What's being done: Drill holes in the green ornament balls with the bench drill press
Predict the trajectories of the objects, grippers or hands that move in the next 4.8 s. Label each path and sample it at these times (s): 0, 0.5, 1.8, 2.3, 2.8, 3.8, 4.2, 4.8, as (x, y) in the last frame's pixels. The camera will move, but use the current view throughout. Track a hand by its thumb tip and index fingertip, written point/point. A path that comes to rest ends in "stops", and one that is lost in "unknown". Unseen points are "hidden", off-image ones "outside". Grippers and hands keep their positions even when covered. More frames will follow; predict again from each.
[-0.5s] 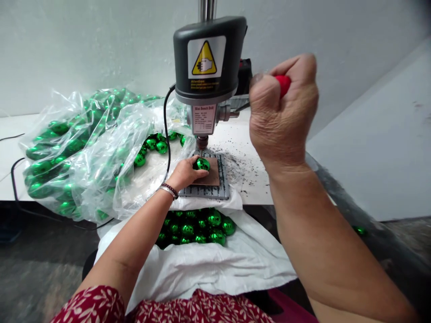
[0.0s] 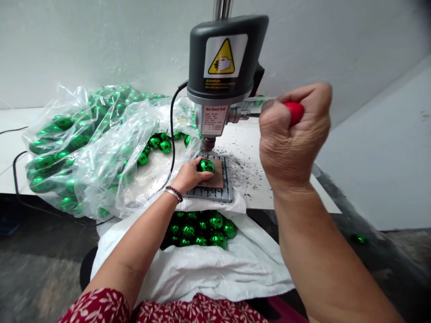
drill press lever with red knob: (292, 113) (281, 133) (307, 62) (312, 62) (316, 62) (308, 66) (307, 70) (298, 104)
green ornament ball: (207, 167) (206, 167) (199, 207) hidden hidden hidden hidden hidden
green ornament ball: hidden hidden hidden (165, 146) (170, 151) (202, 164) (206, 167) (207, 167)
left hand: (211, 175)/(207, 163) (212, 175)/(209, 166) (199, 225)/(205, 195) (163, 144)/(163, 142) (175, 151)/(170, 150) (206, 164)/(201, 160) (210, 174)/(204, 158) (211, 174)/(205, 160)
right hand: (272, 107)/(276, 110) (265, 123)/(268, 126) (286, 53)/(289, 72) (291, 51)/(287, 73) (299, 44)/(298, 68) (280, 55)/(298, 68) (280, 56)/(297, 72) (278, 93)/(281, 106)

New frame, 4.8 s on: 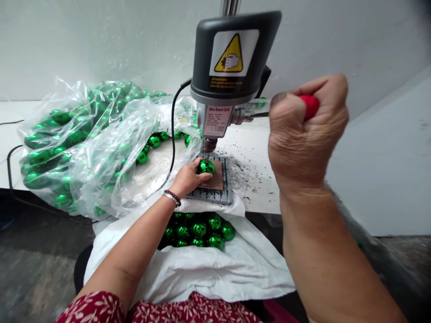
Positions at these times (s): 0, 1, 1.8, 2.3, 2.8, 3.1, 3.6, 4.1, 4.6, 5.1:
drill press lever with red knob: (307, 107) (282, 143) (314, 68) (320, 67) (321, 69) (321, 70) (318, 72) (318, 72) (317, 71) (317, 75)
green ornament ball: (207, 168) (205, 168) (203, 172) (196, 226) hidden hidden hidden hidden hidden hidden
green ornament ball: (141, 158) (141, 158) (141, 158) (141, 158) (146, 157) (161, 157) (189, 172) (197, 167) (200, 165) (206, 167)
left hand: (210, 175)/(205, 161) (209, 175)/(205, 162) (208, 179)/(205, 166) (184, 192)/(185, 176) (151, 162)/(146, 152) (164, 163)/(162, 145) (194, 178)/(194, 165) (201, 170)/(199, 161) (204, 169)/(198, 158) (209, 175)/(206, 161)
right hand: (286, 94)/(288, 108) (264, 132)/(266, 137) (287, 61)/(287, 81) (294, 48)/(289, 77) unknown

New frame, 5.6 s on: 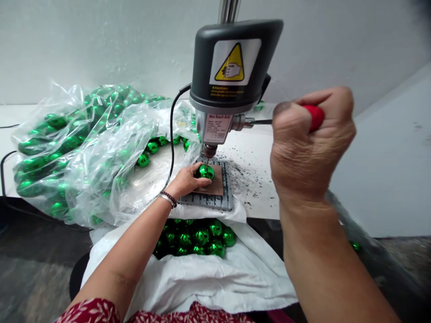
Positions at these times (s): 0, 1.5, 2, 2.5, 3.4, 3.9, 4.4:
drill press lever with red knob: (311, 118) (293, 143) (318, 79) (319, 81) (321, 85) (316, 87) (316, 92)
green ornament ball: (206, 173) (205, 174) (199, 193) (194, 234) hidden hidden hidden
green ornament ball: hidden hidden hidden (159, 153) (165, 152) (196, 170) (202, 173)
left hand: (210, 181)/(206, 166) (210, 182)/(207, 172) (203, 205)/(204, 186) (186, 229)/(195, 203) (171, 152)/(169, 154) (202, 176)/(199, 166) (204, 182)/(200, 162)
right hand: (286, 105)/(287, 116) (275, 129)/(273, 135) (292, 71)/(291, 89) (297, 67)/(292, 89) (294, 64)/(288, 93) (287, 70)/(293, 91) (283, 78)/(298, 93)

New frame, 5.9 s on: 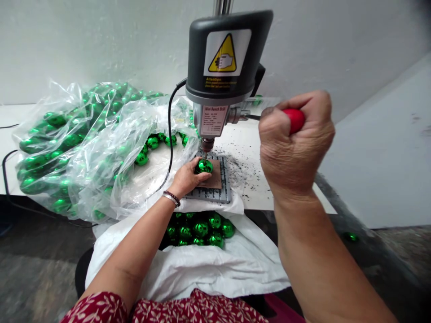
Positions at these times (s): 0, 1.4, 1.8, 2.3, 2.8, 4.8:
drill press lever with red knob: (293, 120) (311, 69) (308, 71) (303, 69) (308, 67) (309, 75)
green ornament ball: (205, 168) (199, 176) (184, 205) hidden hidden hidden
clear plastic bag of green balls: (119, 159) (119, 159) (119, 159) (119, 159) (144, 139) (129, 155)
left hand: (210, 175)/(206, 162) (205, 185)/(202, 171) (191, 214)/(189, 189) (155, 180)/(149, 159) (137, 127)/(128, 103) (144, 185)/(149, 173)
right hand: (271, 115)/(272, 120) (290, 23)/(285, 77) (289, 30)/(281, 82) (278, 62)/(278, 76) (282, 58)/(280, 75) (281, 60)/(275, 79)

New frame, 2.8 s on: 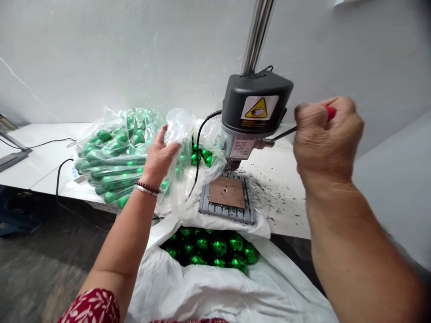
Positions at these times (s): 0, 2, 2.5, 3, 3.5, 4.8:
drill press lever with red knob: (329, 113) (331, 120) (326, 122) (326, 120) (328, 120) (315, 160)
green ornament ball: hidden (170, 191) (190, 177) (220, 184) (222, 183) (228, 186)
clear plastic bag of green balls: (176, 157) (162, 170) stops
left hand: (173, 147)/(168, 128) (170, 197)/(174, 187) (197, 183)/(188, 170) (226, 183)/(224, 181) (228, 186)/(224, 178) (232, 193)/(227, 180)
right hand: (305, 106)/(304, 117) (304, 108)/(300, 120) (300, 111)/(307, 123) (296, 110)/(308, 123) (300, 109)/(309, 122) (294, 149)/(298, 156)

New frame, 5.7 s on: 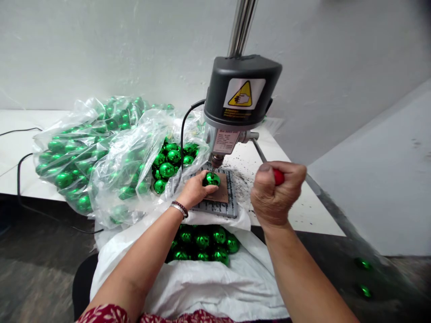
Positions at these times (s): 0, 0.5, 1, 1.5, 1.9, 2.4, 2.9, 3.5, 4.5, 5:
drill press lever with red knob: (277, 177) (311, 119) (311, 121) (311, 125) (310, 124) (312, 126) (311, 126) (312, 126) (314, 96) (310, 76)
green ornament ball: (212, 180) (207, 197) hidden hidden hidden hidden hidden hidden hidden hidden
green ornament ball: hidden hidden hidden (172, 178) (173, 168) (201, 178) (202, 176) (205, 178) (209, 179) (210, 180)
left hand: (216, 188)/(213, 176) (212, 212)/(212, 194) (169, 167)/(162, 164) (175, 186)/(172, 176) (179, 171)/(173, 160) (205, 179)/(202, 171) (206, 184)/(199, 166) (208, 186)/(205, 169) unknown
right hand: (265, 163)/(267, 167) (284, 111)/(289, 121) (289, 103)/(285, 121) (291, 105)/(289, 123) (294, 106)/(287, 123) (299, 105)/(291, 122) (296, 107)/(293, 124) (294, 110)/(296, 123) (290, 82)/(308, 102) (292, 64)/(305, 85)

